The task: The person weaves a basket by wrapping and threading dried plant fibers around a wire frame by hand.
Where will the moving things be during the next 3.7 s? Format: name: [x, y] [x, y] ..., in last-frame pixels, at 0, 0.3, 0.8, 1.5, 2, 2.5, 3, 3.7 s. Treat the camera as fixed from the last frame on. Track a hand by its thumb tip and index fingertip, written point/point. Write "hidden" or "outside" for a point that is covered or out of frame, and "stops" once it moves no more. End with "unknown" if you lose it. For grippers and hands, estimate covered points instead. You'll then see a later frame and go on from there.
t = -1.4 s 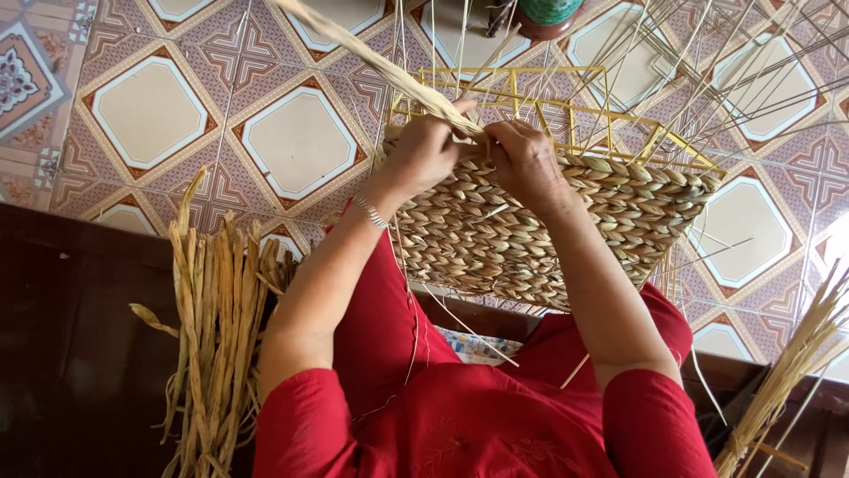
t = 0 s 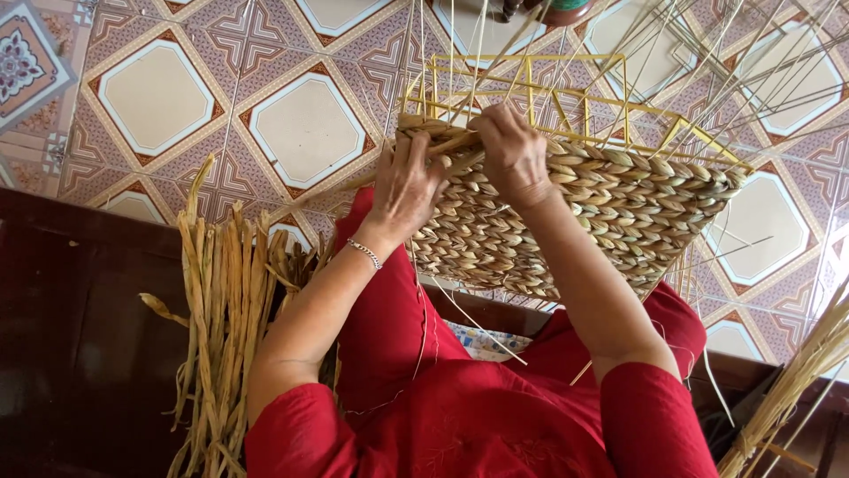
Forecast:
long dried plant fiber strand: [369, 175] [357, 170] [365, 170] [435, 126] [422, 197] [413, 219] [417, 218] [421, 219]
left hand: [451, 182]/[439, 167] [443, 140]/[433, 130] [467, 98]/[468, 96] [453, 122]/[446, 128] [450, 136]/[436, 133] [403, 115]/[409, 126] [432, 125]/[454, 122] [432, 128]/[439, 119]
right hand: [479, 117]/[475, 121] [474, 142]/[475, 137] [490, 127]/[489, 121] [489, 126]/[489, 122] [471, 126]/[471, 128] [476, 126]/[474, 123] [481, 128]/[479, 127] [481, 133]/[481, 130]

